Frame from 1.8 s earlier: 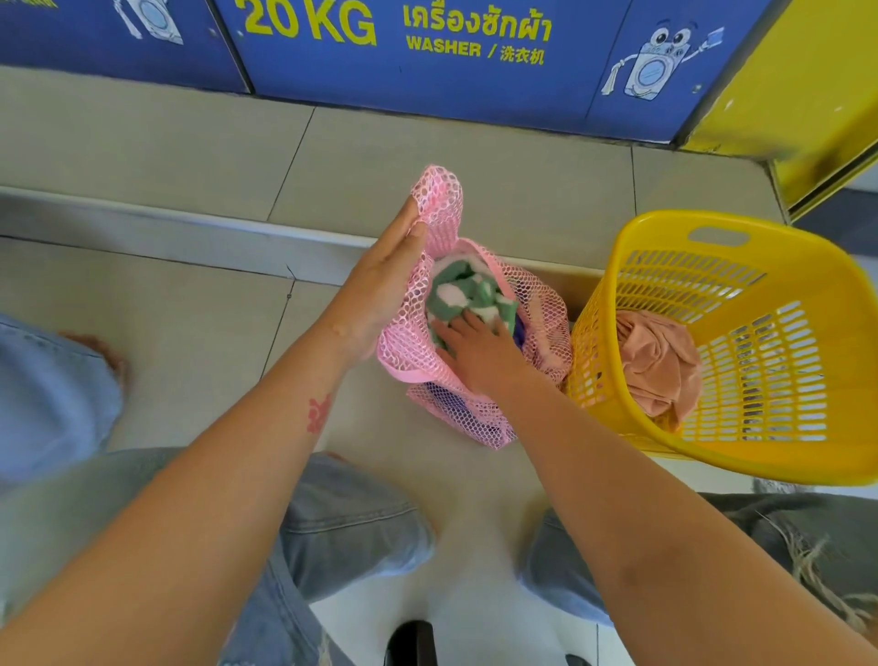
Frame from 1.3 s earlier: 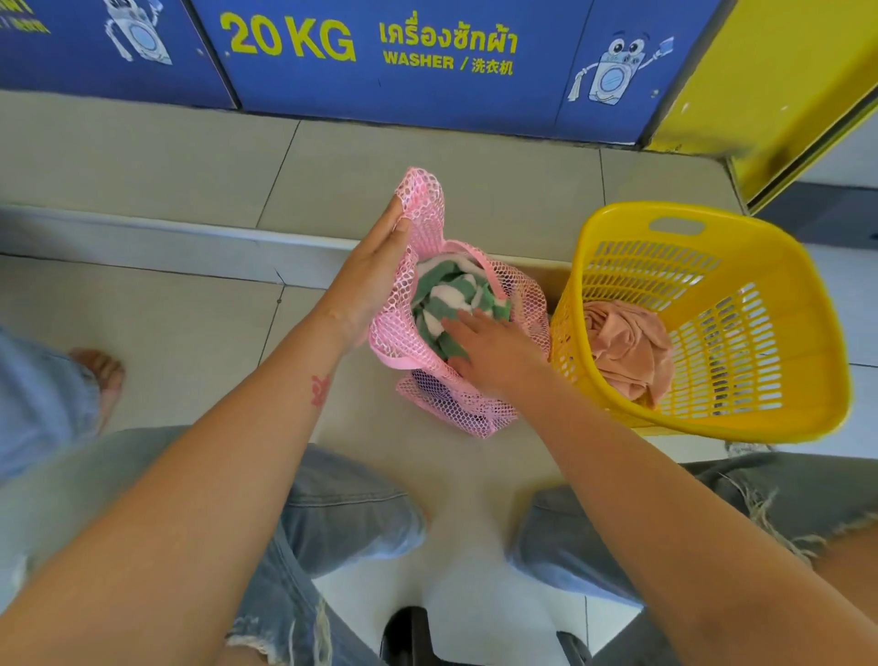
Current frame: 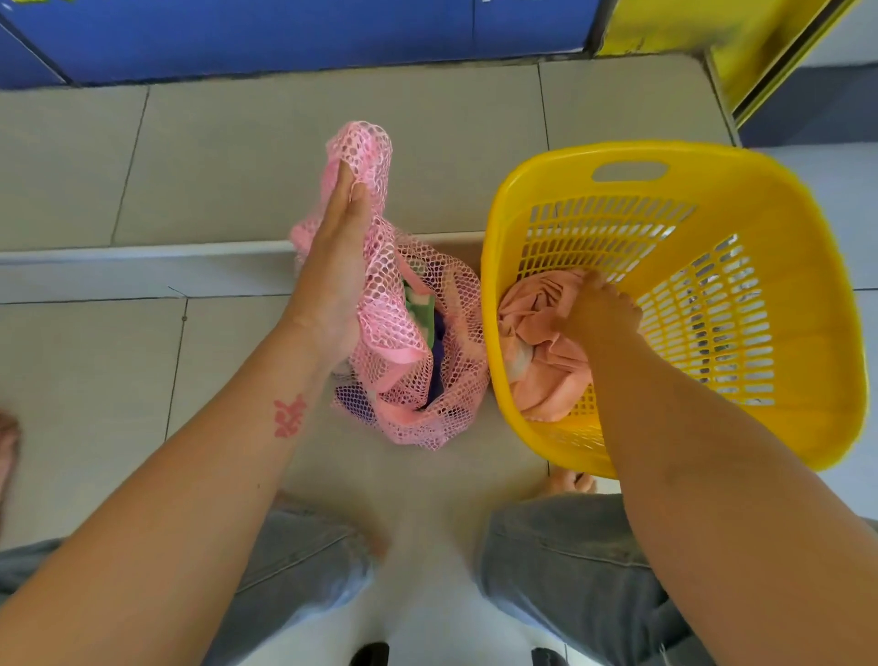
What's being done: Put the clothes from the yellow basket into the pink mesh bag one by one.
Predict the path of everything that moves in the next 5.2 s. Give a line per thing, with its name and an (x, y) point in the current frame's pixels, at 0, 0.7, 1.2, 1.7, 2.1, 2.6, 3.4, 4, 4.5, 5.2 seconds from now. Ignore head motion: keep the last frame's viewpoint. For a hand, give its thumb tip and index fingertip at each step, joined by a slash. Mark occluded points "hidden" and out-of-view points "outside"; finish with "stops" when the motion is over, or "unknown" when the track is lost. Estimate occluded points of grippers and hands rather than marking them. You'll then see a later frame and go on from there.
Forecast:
pink mesh laundry bag: (407, 330) (379, 385) (324, 414) (299, 398) (324, 410) (325, 406) (327, 407) (277, 399) (299, 406) (304, 408)
peach garment: (545, 341) (585, 324) (341, 309) (459, 300) (394, 340) (421, 324) (437, 319) (463, 298) (371, 348) (303, 378)
left hand: (364, 184)/(344, 164) (261, 221)/(259, 178) (194, 238)/(211, 193) (187, 230)/(205, 187) (189, 237)/(209, 185) (188, 226)/(200, 183) (193, 222)/(196, 180) (187, 230)/(198, 181) (180, 229)/(192, 181) (171, 229)/(184, 181)
right hand: (548, 315)/(584, 285) (578, 241)/(605, 243) (277, 100)/(344, 126) (321, 353)/(349, 309) (400, 249)/(478, 127) (495, 287)/(500, 297) (506, 206)/(554, 222) (322, 343)/(331, 291) (373, 319)/(383, 187) (264, 276)/(266, 253)

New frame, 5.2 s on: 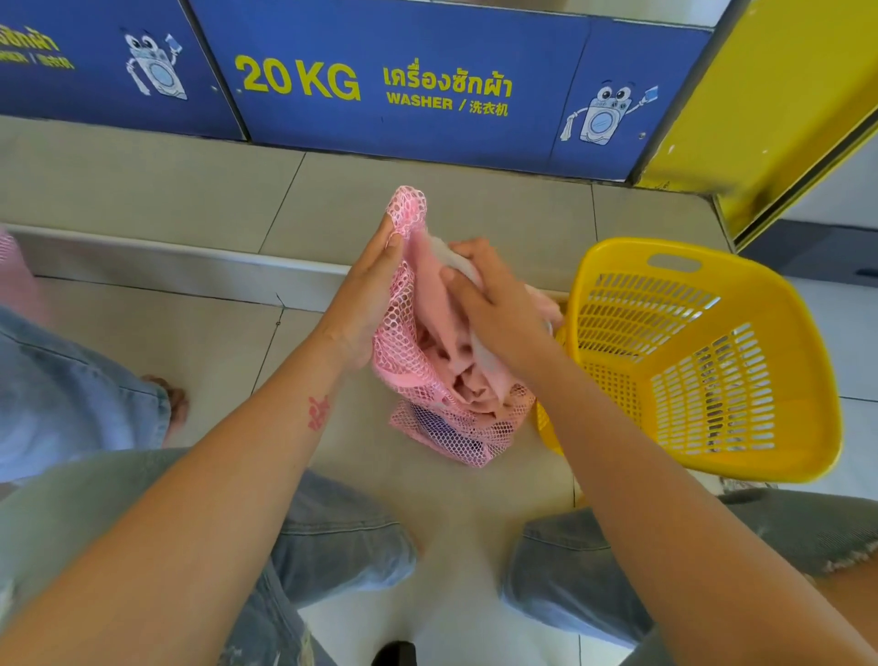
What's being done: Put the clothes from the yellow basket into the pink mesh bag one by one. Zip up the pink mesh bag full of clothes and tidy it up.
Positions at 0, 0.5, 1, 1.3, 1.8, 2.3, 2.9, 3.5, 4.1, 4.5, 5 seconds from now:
pink mesh laundry bag: (436, 371) (440, 325) (439, 352) (450, 338) (447, 359) (456, 359) (469, 368) (470, 373) (466, 374) (464, 367) (449, 361)
peach garment: (464, 336) (467, 313) (430, 315) (448, 304) (419, 364) stops
left hand: (402, 234)/(400, 211) (403, 221)/(401, 197) (384, 235)/(376, 211) (404, 228)/(396, 202) (405, 234)/(399, 205) (411, 266)/(412, 236) (444, 295)/(441, 307) (464, 271)/(463, 278) (458, 268)/(452, 271) (430, 253)/(436, 249) (425, 268)/(429, 230)
right hand: (450, 270)/(448, 259) (427, 344)/(424, 321) (448, 322)/(469, 295) (448, 377)/(420, 334) (473, 294)/(476, 274) (469, 245)/(460, 246) (482, 253)/(471, 258) (479, 262)/(471, 266) (454, 257)/(462, 274) (473, 251)/(469, 254) (501, 261)/(501, 266)

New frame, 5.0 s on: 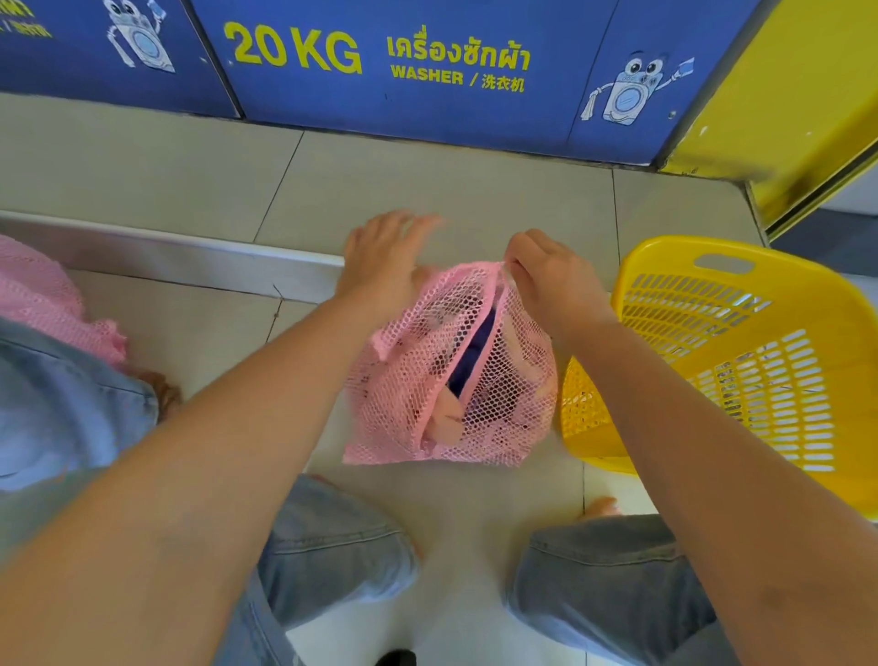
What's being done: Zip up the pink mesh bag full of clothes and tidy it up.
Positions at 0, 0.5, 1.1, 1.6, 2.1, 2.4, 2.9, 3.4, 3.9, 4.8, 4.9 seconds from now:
pink mesh laundry bag: (456, 368) (453, 376) (452, 377) (445, 372) (450, 373) (450, 366) (449, 379) (425, 355) (429, 371) stops
left hand: (430, 265)/(435, 223) (460, 265)/(460, 265) (466, 278)/(481, 251) (483, 287)/(461, 303) (447, 267)/(459, 244) (435, 243)/(442, 243) (475, 295)/(489, 283) (368, 246)/(385, 223) (392, 306)/(398, 286) (395, 329)/(347, 330) (396, 323)/(349, 330)
right hand: (515, 259)/(515, 264) (506, 284)/(498, 277) (502, 285)/(504, 286) (502, 274)/(499, 281) (497, 254)/(495, 260) (503, 268)/(504, 272) (510, 291)/(511, 294) (487, 341)/(472, 329) (463, 355)/(464, 351) (484, 327)/(521, 333) (481, 329)/(514, 333)

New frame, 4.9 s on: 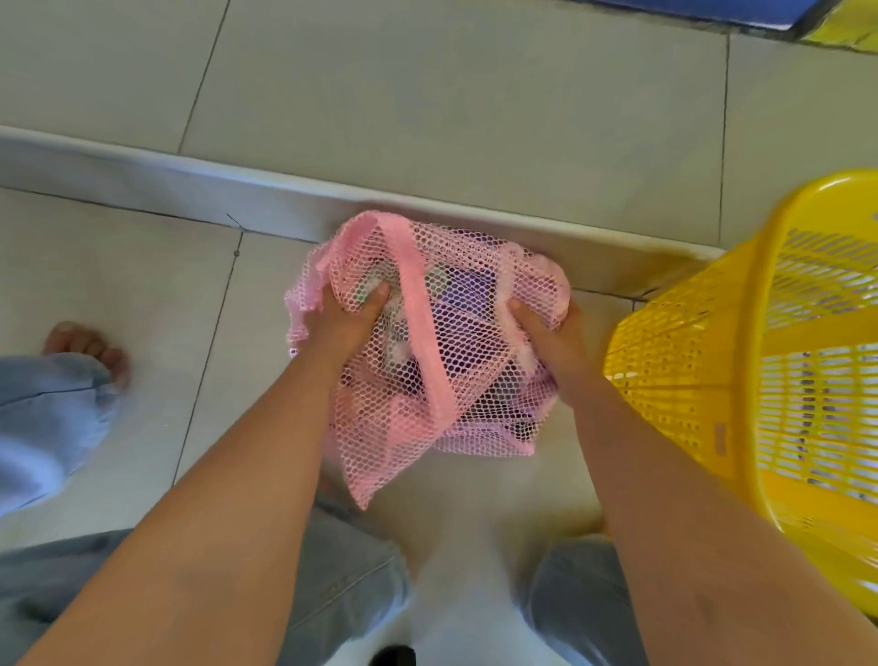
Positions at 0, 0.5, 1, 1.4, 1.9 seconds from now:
pink mesh laundry bag: (429, 343) (444, 357) (478, 248) outside (534, 9)
left hand: (392, 279)/(332, 280) (361, 292)/(366, 294) (336, 98)/(349, 116) outside outside
right hand: (511, 295)/(550, 291) (511, 332)/(527, 315) (604, 232)/(607, 211) outside outside

